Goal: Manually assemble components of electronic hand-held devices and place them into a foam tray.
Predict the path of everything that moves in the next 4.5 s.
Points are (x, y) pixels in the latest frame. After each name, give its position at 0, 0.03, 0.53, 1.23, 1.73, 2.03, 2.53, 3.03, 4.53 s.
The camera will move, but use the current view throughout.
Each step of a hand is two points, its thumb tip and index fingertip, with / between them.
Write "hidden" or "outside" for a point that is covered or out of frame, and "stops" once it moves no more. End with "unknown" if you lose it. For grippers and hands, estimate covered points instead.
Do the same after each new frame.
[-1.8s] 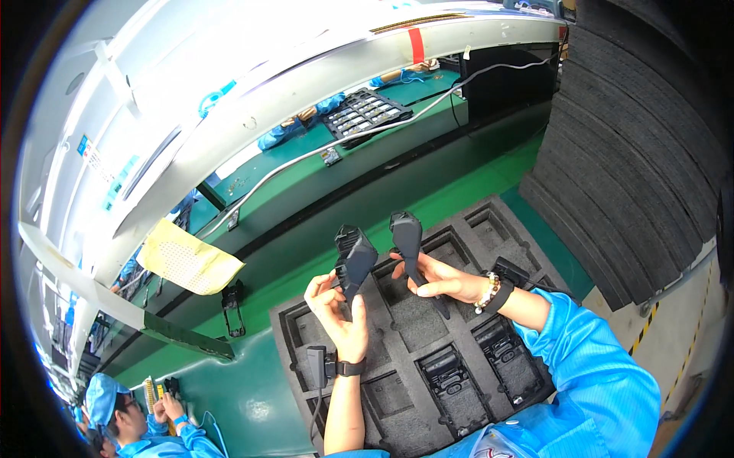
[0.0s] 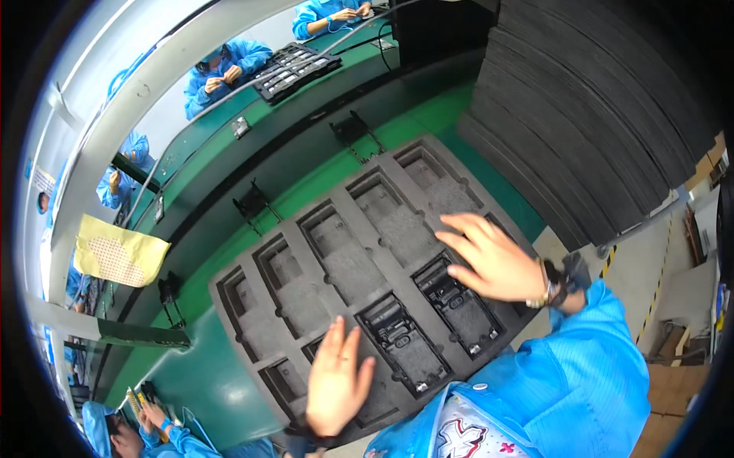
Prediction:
black plastic device housing: (400, 340) (400, 340) (411, 342) (266, 231) (285, 249) (283, 245) (289, 250) (293, 255) (286, 249)
black plastic device housing: (456, 305) (456, 305) (460, 307) (386, 206) (338, 215) (331, 206) (335, 215) (335, 222) (328, 218)
left hand: (365, 356)/(350, 323) (383, 368)/(365, 335) (382, 340)/(374, 313) (262, 266)/(217, 202) (291, 268)/(273, 232) (258, 256)/(290, 225) (264, 258)/(294, 230) (264, 257)/(291, 232) (258, 259)/(285, 231)
right hand: (452, 265)/(441, 227) (459, 285)/(451, 245) (481, 292)/(477, 269) (418, 207)/(397, 187) (348, 226)/(328, 201) (346, 212)/(326, 198) (352, 195)/(322, 212) (345, 198)/(316, 212) (353, 197)/(334, 209)

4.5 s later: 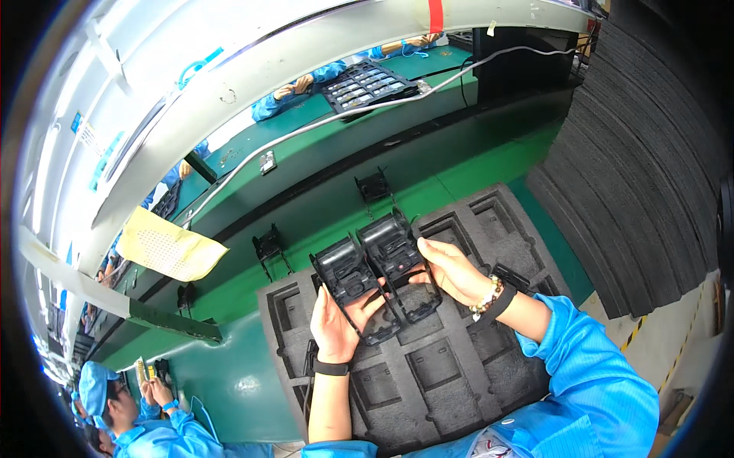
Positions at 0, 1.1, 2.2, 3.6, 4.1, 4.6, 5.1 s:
black plastic device housing: (351, 283) (369, 286) (368, 278) (367, 282) (365, 287) (352, 287) (341, 270)
black plastic device housing: (398, 259) (398, 269) (407, 277) (402, 265) (404, 264) (413, 248) (408, 248)
left hand: (317, 285)/(350, 262) (393, 301)/(338, 267) (390, 296)/(344, 268) (392, 302)/(338, 267) (396, 309)/(333, 267) (353, 294)/(368, 275) (336, 284)/(334, 276)
right hand: (424, 240)/(402, 248) (408, 280)/(397, 252) (404, 279)/(395, 254) (406, 288)/(395, 247) (414, 292)/(396, 245) (422, 251)/(389, 252) (423, 237)/(397, 239)

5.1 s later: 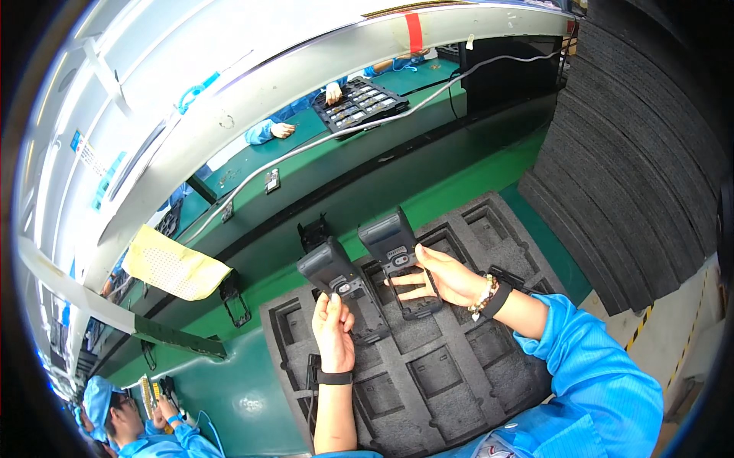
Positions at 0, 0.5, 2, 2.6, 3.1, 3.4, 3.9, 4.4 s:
black plastic device housing: (341, 283) (349, 285) (358, 295) (335, 289) (343, 290) (330, 284) (339, 281) (487, 170)
black plastic device housing: (397, 255) (395, 256) (401, 270) (412, 213) (399, 182) (396, 189) stops
left hand: (337, 297)/(334, 289) (340, 297)/(341, 288) (380, 334)/(337, 278) (348, 321)/(328, 273) (352, 318)/(337, 273) (340, 304)/(330, 275) (334, 294)/(329, 277) (331, 293)/(330, 275)
right hand: (418, 248)/(394, 251) (419, 248)/(399, 256) (408, 325)/(383, 264) (429, 198)/(412, 203) (397, 178)/(396, 181) (389, 197)/(388, 188) (400, 282)/(397, 271) (484, 160)/(478, 162)

